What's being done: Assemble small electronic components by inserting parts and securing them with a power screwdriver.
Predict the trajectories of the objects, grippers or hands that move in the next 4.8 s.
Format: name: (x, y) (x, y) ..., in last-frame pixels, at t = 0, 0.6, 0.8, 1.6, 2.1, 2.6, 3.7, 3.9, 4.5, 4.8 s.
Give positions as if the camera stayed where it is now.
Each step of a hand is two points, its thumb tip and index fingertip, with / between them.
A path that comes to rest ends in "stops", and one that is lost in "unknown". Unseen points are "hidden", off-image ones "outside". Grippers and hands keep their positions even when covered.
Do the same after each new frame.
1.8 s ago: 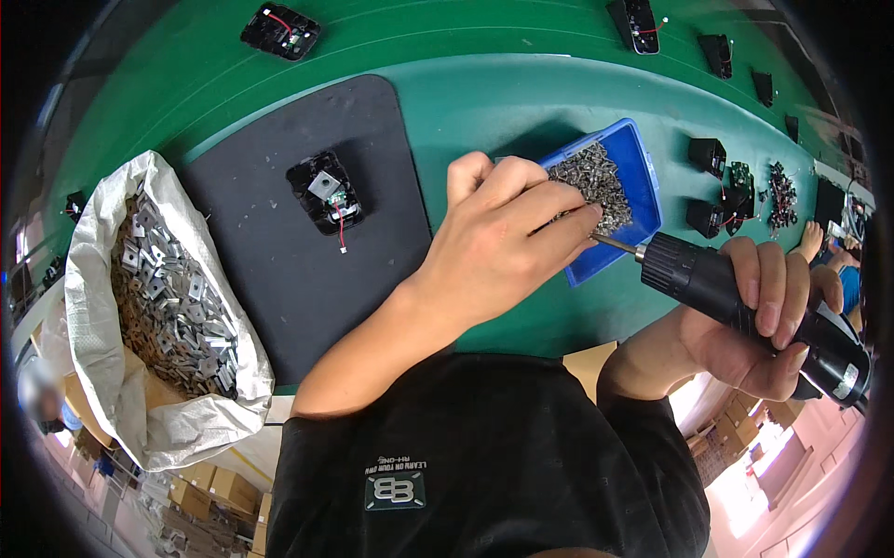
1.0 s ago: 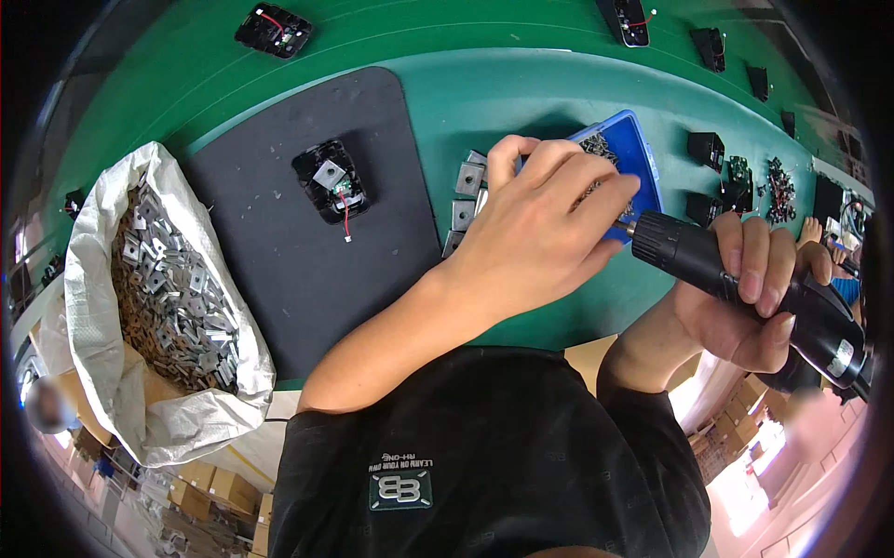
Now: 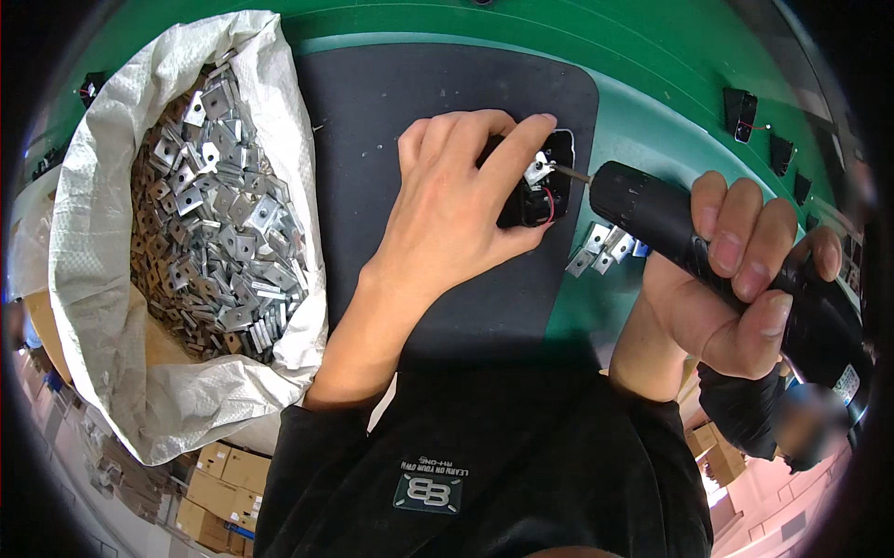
black power screwdriver: (719, 258) (713, 260) (710, 281) (778, 339) (769, 303) (769, 298) (764, 329) (765, 317) (765, 324) (765, 336)
black plastic housing with wires: (538, 177) (547, 179) (549, 178) (592, 48) (486, 9) stops
black plastic housing with wires: outside outside outside outside outside (445, 3) (529, 166) stops
square metal plate with hole: hidden hidden hidden hidden hidden hidden hidden (503, 173) (510, 153) (527, 155)
left hand: (527, 215)/(551, 128) (531, 214)/(560, 133) (533, 215)/(561, 131) (601, 88)/outside outside (480, 44)/outside (597, 246)/(622, 234) (494, 184)/(482, 168) (496, 154)/(484, 125) (507, 160)/(505, 99)
right hand: (768, 335)/(829, 268) (746, 328)/(814, 268) (708, 338)/(786, 304) (803, 372)/(832, 349) (787, 307)/(815, 284) (787, 307)/(815, 282) (798, 371)/(821, 343) (797, 349)/(813, 328) (800, 362)/(813, 336) (800, 387)/(805, 362)

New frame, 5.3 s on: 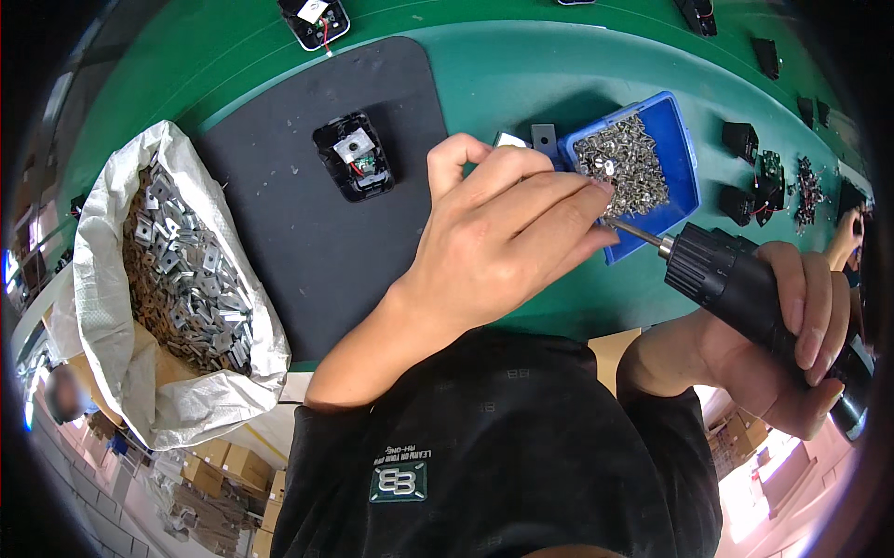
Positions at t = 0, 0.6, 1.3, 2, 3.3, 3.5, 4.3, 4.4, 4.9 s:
black power screwdriver: (761, 310) (751, 324) (699, 293) (497, 182) (773, 239) (764, 213) (769, 231) (767, 233) (763, 223)
black plastic housing with wires: (353, 156) (353, 156) (353, 156) (393, 162) (370, 13) (337, 13) stops
square metal plate with hole: (353, 145) (353, 145) (353, 145) (391, 151) (364, 1) (330, 16) stops
square metal plate with hole: (510, 142) (510, 142) (510, 142) (510, 142) (510, 142) (510, 142) (509, 126) (489, 75) outside
left hand: (587, 239)/(599, 195) (574, 246)/(575, 216) (411, 209)/(286, 97) (415, 205)/(391, 115) (399, 44)/outside (397, 35)/outside (493, 134)/(491, 115) (473, 84)/(465, 65) outside
right hand: (820, 412)/(813, 380) (794, 445)/(844, 390) (772, 421)/(843, 333) (569, 279)/(666, 92) (800, 251)/(840, 206) (783, 208)/(821, 162) (809, 260)/(843, 208) (804, 257)/(839, 204) (789, 252)/(827, 196)

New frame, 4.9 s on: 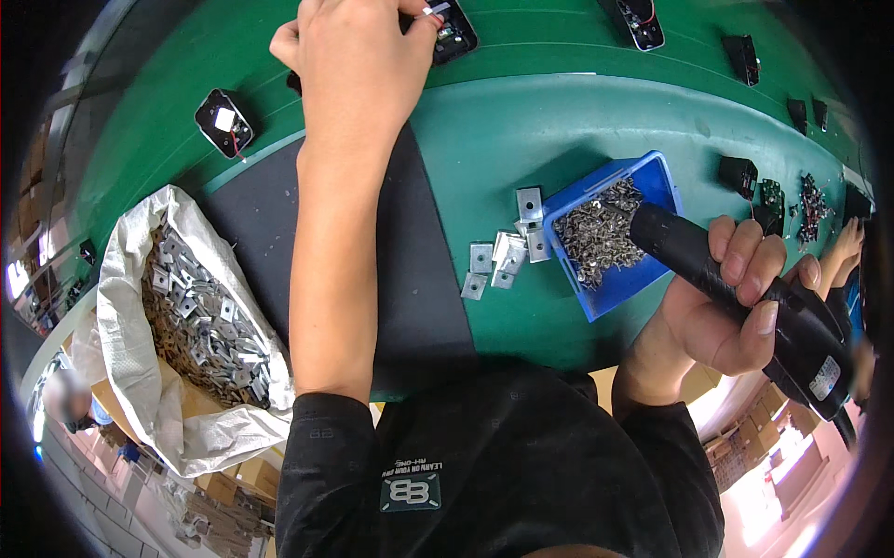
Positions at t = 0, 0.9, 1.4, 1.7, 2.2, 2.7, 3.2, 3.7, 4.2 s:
black power screwdriver: (740, 293) (747, 345) (740, 383) (745, 381) (744, 379) (738, 372) (742, 374) (739, 374) (736, 386)
black plastic housing with wires: (450, 31) (400, 261) (394, 266) stops
square metal plate with hole: (436, 10) (399, 252) stops
left hand: (430, 12)/(418, 8) (385, 265)/(386, 221) (586, 282)/(605, 250) (604, 278)/(624, 255) (600, 275)/(626, 255) (610, 277)/(615, 266) (612, 275)/(625, 256) (610, 277)/(630, 260) (606, 284)/(610, 270)
right hand: (763, 326)/(816, 263) (782, 427)/(828, 377) (766, 469)/(815, 434) (768, 464)/(814, 431) (766, 457)/(813, 422) (759, 445)/(810, 406) (762, 446)/(811, 408) (760, 448)/(809, 416) (755, 467)/(806, 430)

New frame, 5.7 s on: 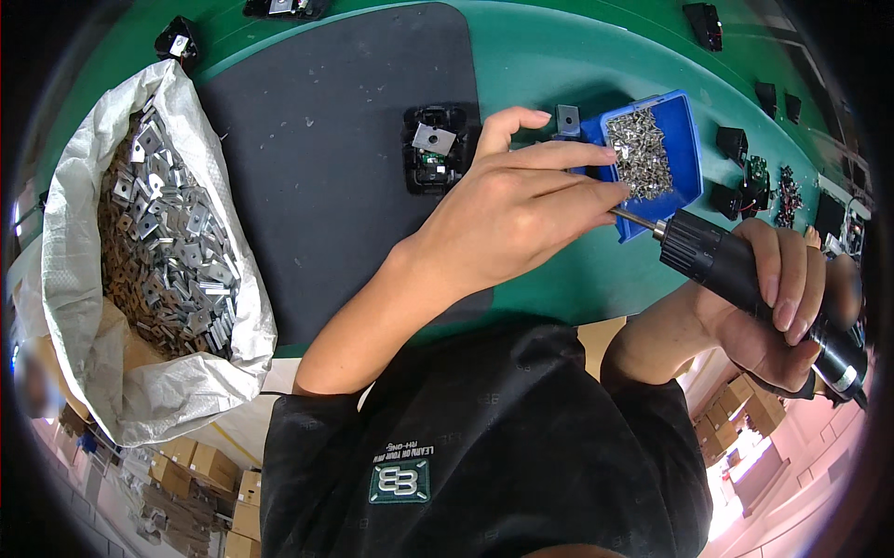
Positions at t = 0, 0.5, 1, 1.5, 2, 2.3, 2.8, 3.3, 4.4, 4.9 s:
black power screwdriver: (757, 290) (755, 283) (751, 282) (703, 234) (592, 147) (590, 150) (566, 207) (757, 267) (771, 224) (772, 225)
black plastic housing with wires: (436, 148) (436, 148) (436, 148) (436, 152) (458, 154) (462, 153) (461, 150) (423, 48) outside outside
square metal plate with hole: (433, 139) (433, 139) (433, 139) (433, 141) hidden hidden hidden (404, 28) outside outside
square metal plate with hole: hidden hidden hidden hidden hidden hidden hidden hidden (547, 129) outside
left hand: (596, 223)/(615, 196) (588, 228)/(624, 191) (588, 242)/(627, 184) (430, 218)/(418, 87) (460, 205)/(442, 109) (462, 204)/(445, 107) (454, 204)/(446, 104) (426, 89)/outside (530, 140)/(548, 116) outside
right hand: (800, 375)/(845, 318) (800, 376)/(844, 308) (795, 378)/(843, 305) (780, 353)/(837, 270) (678, 273)/(755, 107) (659, 279)/(742, 133) (556, 336)/(640, 269) (801, 372)/(850, 329) (799, 270)/(833, 224) (791, 271)/(824, 226)

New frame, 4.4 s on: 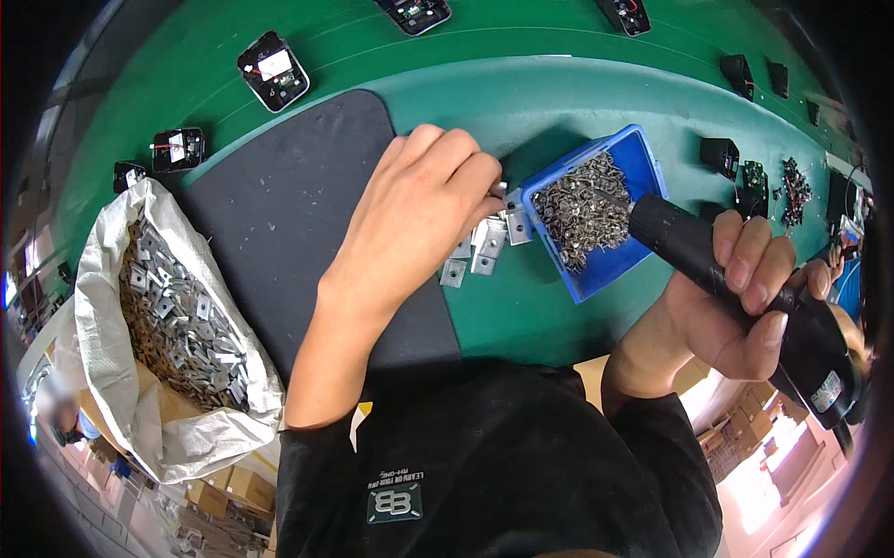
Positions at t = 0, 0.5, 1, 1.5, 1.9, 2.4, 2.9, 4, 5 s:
black power screwdriver: (740, 286) (743, 286) (744, 279) (748, 298) (743, 313) (735, 348) (741, 347) (706, 377) (488, 278)
black plastic housing with wires: (416, 11) (416, 11) (416, 11) (372, 27) (361, 194) (361, 194) (361, 194) (361, 194) (395, 205)
square metal plate with hole: (496, 190) (385, 10) outside (373, 16) (359, 185) (359, 185) (359, 185) (359, 185) (402, 185)
left hand: (479, 205)/(493, 179) (376, 27)/(364, 12) (381, 1)/outside (356, 30)/outside (356, 199)/(341, 137) (578, 262)/(595, 231) (583, 255)/(597, 221) (517, 331)/(491, 232) (416, 238)/(381, 159)
right hand: (769, 344)/(825, 280) (760, 343)/(814, 279) (759, 339)/(809, 279) (763, 362)/(817, 301) (771, 380)/(823, 327) (757, 428)/(811, 381) (759, 438)/(810, 399) (735, 464)/(796, 421) (548, 407)/(649, 337)

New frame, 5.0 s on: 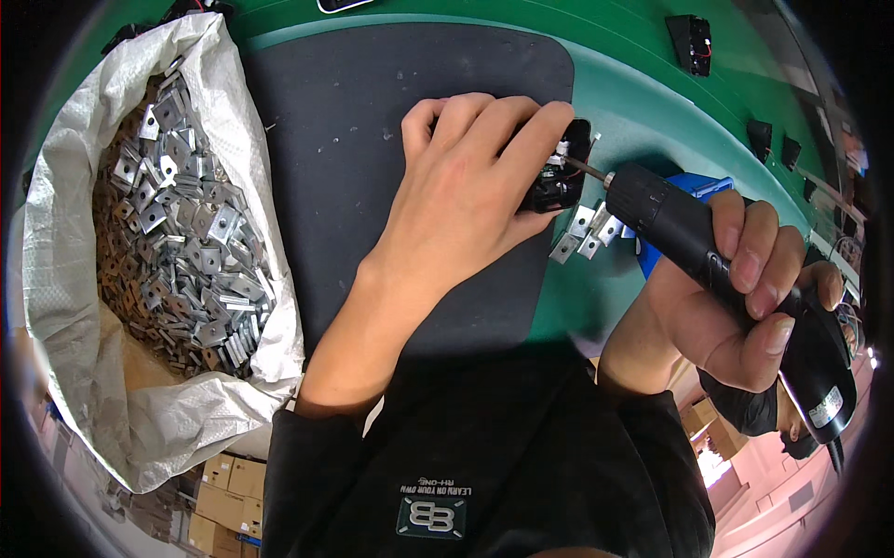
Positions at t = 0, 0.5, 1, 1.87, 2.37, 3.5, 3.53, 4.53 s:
black power screwdriver: (726, 268) (719, 262) (709, 306) (765, 288) (768, 313) (776, 329) stops
black plastic housing with wires: (557, 167) (559, 168) (551, 167) outside outside stops
black plastic housing with wires: (721, 84) (721, 84) (721, 84) (721, 84) (721, 84) (721, 84) (721, 84) (577, 155)
square metal plate with hole: (559, 151) (557, 151) (555, 151) outside outside stops
square metal plate with hole: hidden hidden hidden hidden hidden (651, 5) (652, 7) (565, 141)
left hand: (534, 206)/(566, 118) (530, 206)/(567, 120) (523, 206)/(569, 118) (553, 30)/outside (593, 245)/(610, 204) outside outside (538, 132)/(554, 93)
right hand: (770, 351)/(828, 308) (757, 335)/(821, 296) (698, 406)/(792, 379) (781, 301)/(819, 282) (791, 367)/(816, 347) (779, 367)/(808, 342) (780, 366)/(808, 340) (785, 383)/(814, 356)

